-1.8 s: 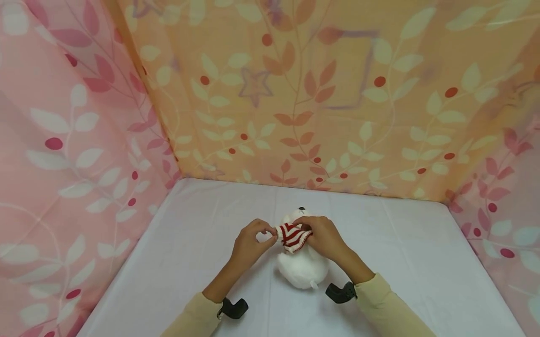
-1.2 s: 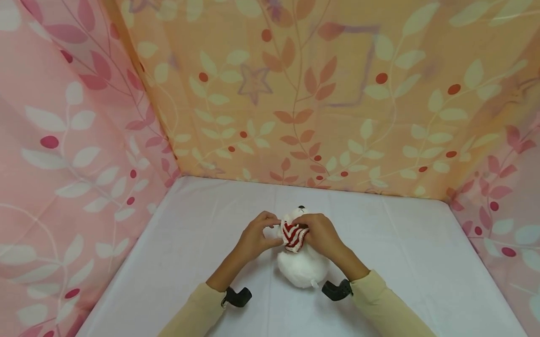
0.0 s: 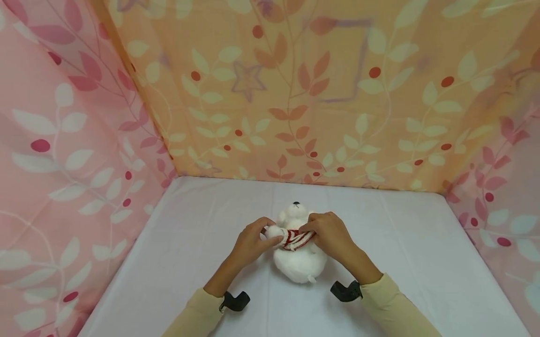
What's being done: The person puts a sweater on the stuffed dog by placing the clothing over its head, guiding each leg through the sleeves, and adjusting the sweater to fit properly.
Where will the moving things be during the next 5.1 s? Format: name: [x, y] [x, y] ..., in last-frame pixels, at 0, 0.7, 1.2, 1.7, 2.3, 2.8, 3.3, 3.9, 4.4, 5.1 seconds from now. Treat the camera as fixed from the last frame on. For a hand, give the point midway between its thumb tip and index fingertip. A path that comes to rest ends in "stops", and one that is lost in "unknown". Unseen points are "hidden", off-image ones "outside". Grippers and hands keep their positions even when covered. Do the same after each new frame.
red and white striped sweater: [296, 239] [302, 234] [307, 231] [310, 228] [308, 231] [313, 236] [314, 237] [310, 234] stops
left hand: [279, 235] [305, 237] [312, 231] [313, 231] [309, 241] [311, 255] [310, 263] [308, 238] [307, 235] [304, 234]
right hand: [306, 232] [309, 235] [311, 246] [308, 238] [314, 237] [319, 237] [326, 243] [319, 236] [315, 233] [310, 235]

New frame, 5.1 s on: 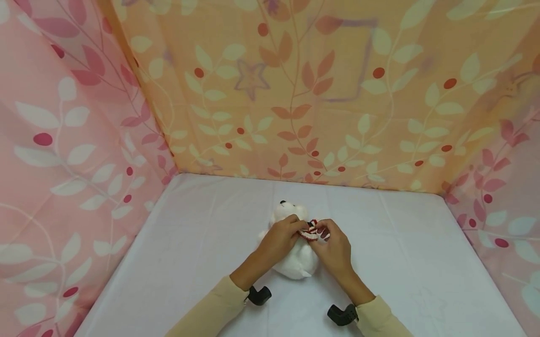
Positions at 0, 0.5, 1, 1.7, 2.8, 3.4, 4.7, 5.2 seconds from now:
red and white striped sweater: [310, 231] [309, 232] [307, 232] [303, 234] [296, 236] stops
left hand: [305, 232] [304, 241] [299, 240] [298, 241] [288, 235] [291, 234] [282, 226] [279, 229]

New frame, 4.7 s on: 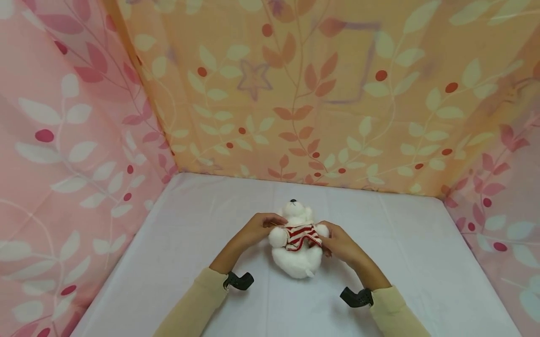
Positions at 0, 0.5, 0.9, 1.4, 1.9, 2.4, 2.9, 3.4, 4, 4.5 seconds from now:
left hand: [282, 226] [279, 230] [282, 233] [280, 229] [286, 225] [281, 238] [281, 253] [287, 254] [267, 254] [276, 254]
right hand: [311, 236] [322, 239] [314, 230] [316, 228] [317, 224] [321, 233] [325, 261] [324, 262] [323, 265] [328, 261]

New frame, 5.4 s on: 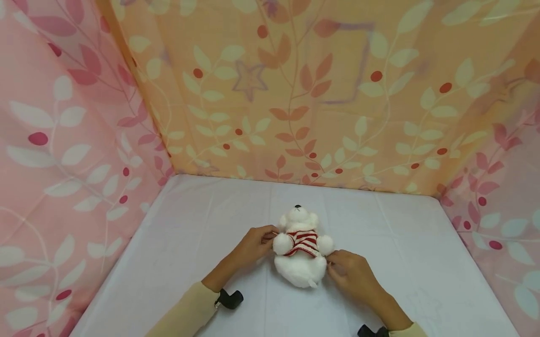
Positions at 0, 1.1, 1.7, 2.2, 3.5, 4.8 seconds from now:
white stuffed dog: [300, 247] [308, 248] [310, 254] [304, 254] [301, 217] [302, 239]
red and white striped sweater: [303, 242] [312, 245] [315, 251] [307, 247] [301, 234] [324, 227]
left hand: [279, 241] [291, 236] [294, 242] [287, 234] [289, 217] [308, 232]
right hand: [327, 266] [307, 218] [306, 226] [305, 227] [313, 219] [312, 231]

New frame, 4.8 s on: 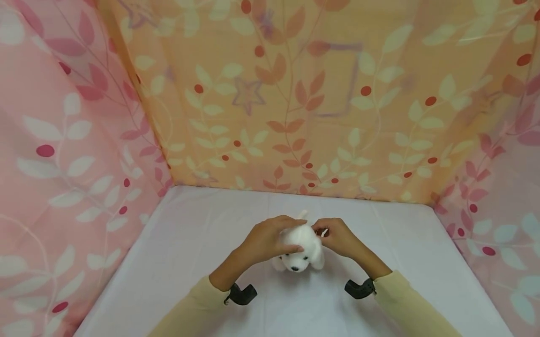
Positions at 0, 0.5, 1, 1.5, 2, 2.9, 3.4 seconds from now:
red and white striped sweater: [321, 233] [304, 226] [298, 227] [298, 227] [293, 224] [290, 226] [295, 227]
left hand: [304, 238] [306, 243] [291, 240] [295, 248] [295, 248] [285, 253] [283, 250]
right hand: [309, 238] [308, 237] [320, 252] [316, 257] [316, 253] [312, 255] [311, 262]

